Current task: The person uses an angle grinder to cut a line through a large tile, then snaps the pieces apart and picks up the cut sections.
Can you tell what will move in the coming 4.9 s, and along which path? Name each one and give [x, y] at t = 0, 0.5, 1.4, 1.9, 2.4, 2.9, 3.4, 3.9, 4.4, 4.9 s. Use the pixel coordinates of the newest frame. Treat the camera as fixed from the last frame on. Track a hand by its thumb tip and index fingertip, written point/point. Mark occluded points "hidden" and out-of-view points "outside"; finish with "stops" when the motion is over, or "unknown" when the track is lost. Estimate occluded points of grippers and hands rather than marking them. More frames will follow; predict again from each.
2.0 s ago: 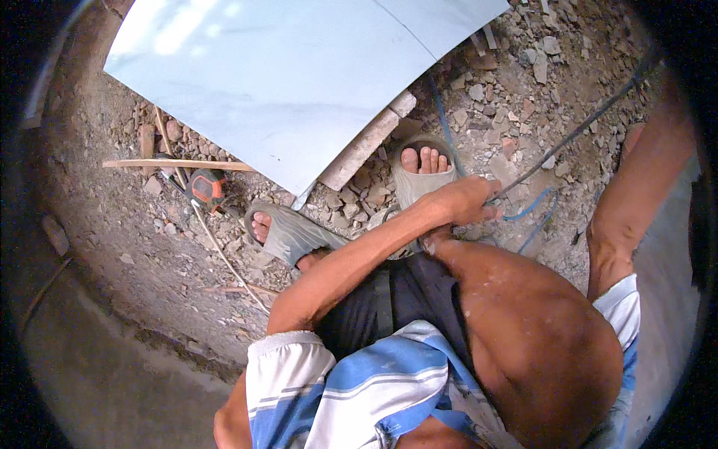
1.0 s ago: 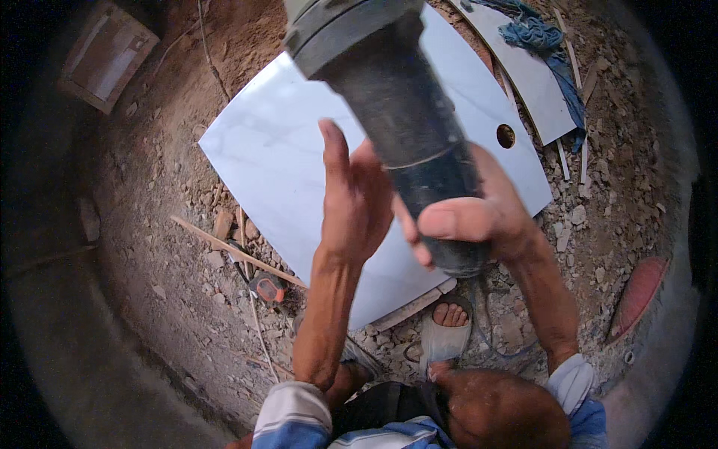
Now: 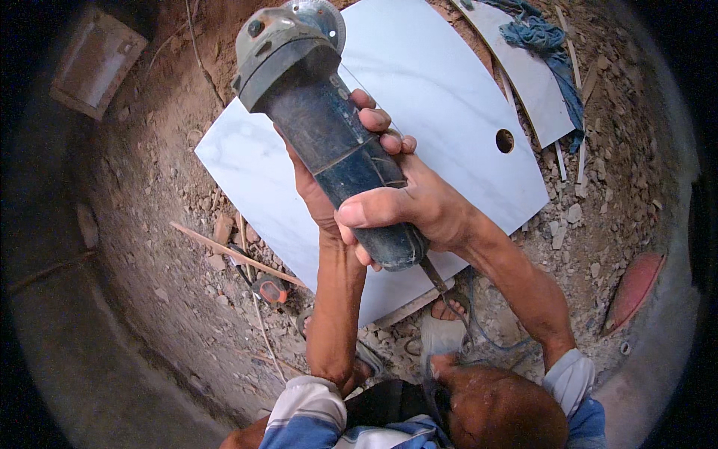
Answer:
blue corded angle grinder: [325, 135] [396, 128] [552, 203] [553, 101] [406, 105] [336, 113] [314, 86] [307, 79] stops
left hand: [276, 132]/[352, 92] [433, 236]/[459, 213] [505, 392]/[505, 389] [522, 393]/[513, 404] [421, 367]/[405, 357] [300, 211]/[301, 207] [265, 174]/[224, 189] [265, 174]/[237, 184] stops
right hand: [346, 219]/[329, 201] [394, 212]/[384, 152] [531, 188]/[520, 162] [541, 217]/[532, 172] [412, 209]/[425, 144] [341, 170]/[364, 139] [319, 138]/[342, 110] [314, 128]/[337, 100] [309, 125]/[335, 99] [309, 124]/[335, 99]

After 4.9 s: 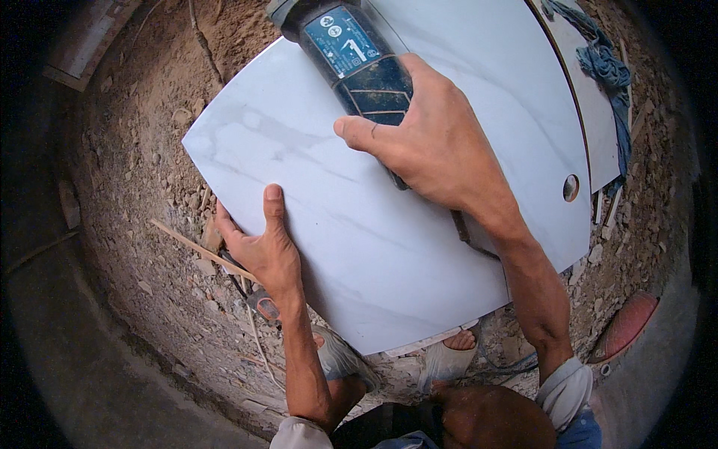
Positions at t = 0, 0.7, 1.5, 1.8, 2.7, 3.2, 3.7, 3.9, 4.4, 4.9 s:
blue corded angle grinder: [347, 51] [347, 51] [346, 51] [347, 52] [355, 64] [359, 73] [367, 81] [372, 87] [381, 97] [388, 110]
right hand: [347, 126]/[383, 92] [347, 125]/[384, 94] [347, 123]/[386, 95] [347, 126]/[386, 96] [356, 140]/[394, 106] [365, 148]/[401, 116] [375, 163]/[407, 131] [379, 170]/[410, 138] [386, 184]/[414, 149] [392, 199]/[419, 161]

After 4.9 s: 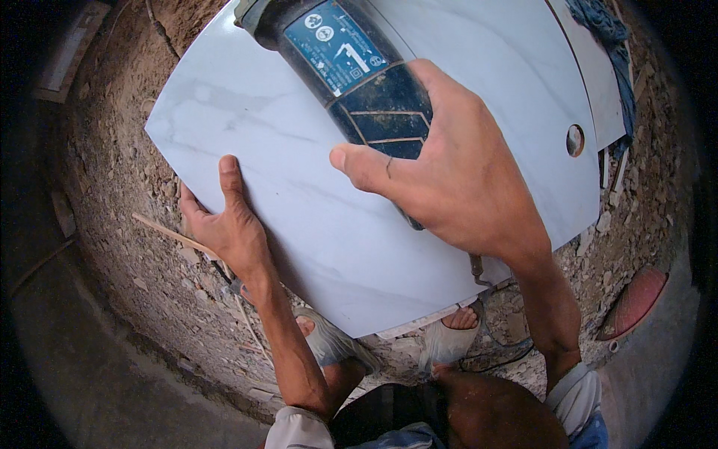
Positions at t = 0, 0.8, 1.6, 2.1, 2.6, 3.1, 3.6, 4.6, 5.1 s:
blue corded angle grinder: [341, 56] [361, 80] [380, 103] [392, 120] [404, 139] [416, 155] [423, 171] [440, 203] [448, 219]
right hand: [354, 156]/[388, 113] [376, 181]/[406, 137] [389, 205]/[417, 158] [399, 220]/[425, 172] [409, 240]/[433, 191] [419, 252]/[440, 202] [426, 263]/[449, 213] [441, 289]/[464, 236] [448, 298]/[470, 248]

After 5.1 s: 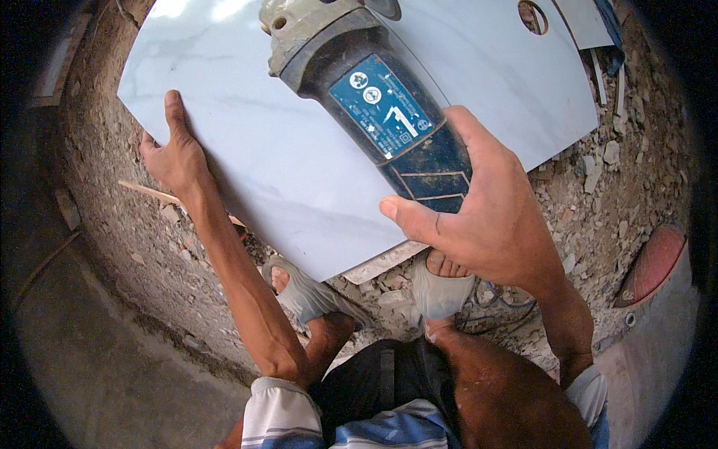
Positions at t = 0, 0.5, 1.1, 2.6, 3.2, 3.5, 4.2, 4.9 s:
blue corded angle grinder: [380, 107] [394, 123] [408, 142] [430, 173] [441, 189] [444, 194] [452, 208] [460, 222]
right hand: [395, 206]/[423, 146] [406, 221]/[433, 159] [421, 231]/[444, 182] [439, 253]/[461, 212] [440, 274]/[465, 218] [445, 277]/[469, 225] [452, 284]/[476, 239] [456, 298]/[481, 251]

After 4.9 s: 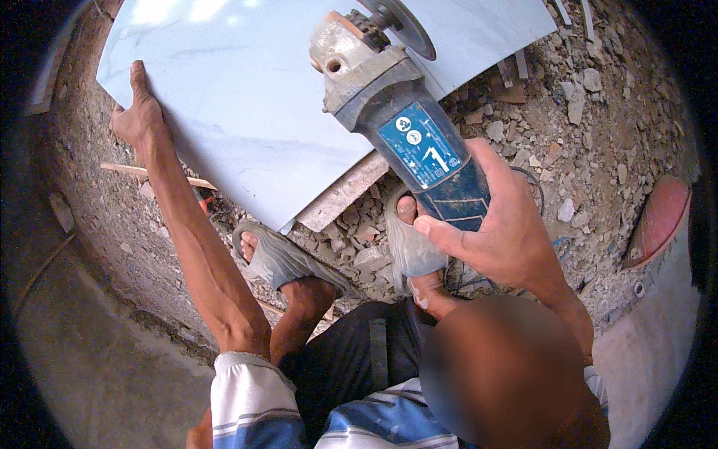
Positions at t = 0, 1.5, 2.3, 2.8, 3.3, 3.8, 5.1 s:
blue corded angle grinder: [412, 132] [434, 155] [443, 170] [450, 177] [465, 195] [386, 69] outside
right hand: [421, 224]/[447, 170] [445, 245]/[465, 179] [451, 256]/[473, 201] [457, 263]/[476, 203] [469, 277]/[490, 222] [410, 212]/[436, 127] outside

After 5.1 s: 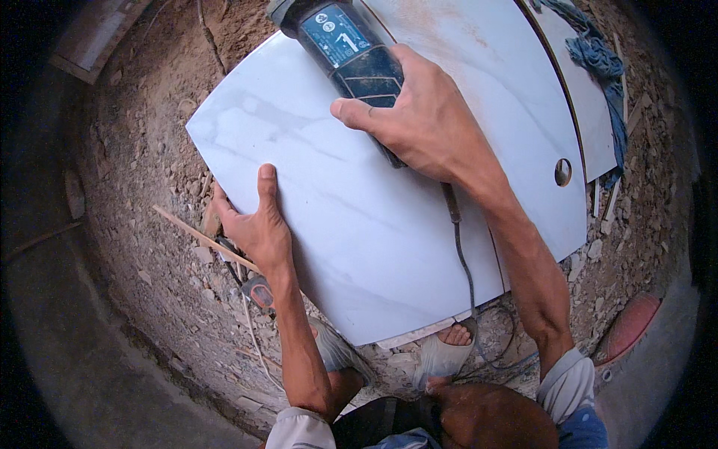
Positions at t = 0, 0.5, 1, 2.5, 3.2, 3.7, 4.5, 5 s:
blue corded angle grinder: [341, 47] [342, 45] [342, 46] [347, 48] [351, 56] [355, 63] [364, 75] [370, 82]
right hand: [338, 111]/[379, 81] [338, 108]/[379, 80] [342, 107]/[379, 81] [342, 113]/[377, 91] [349, 123]/[381, 101] [354, 132]/[387, 114] [364, 146]/[394, 123] [372, 156]/[399, 129]

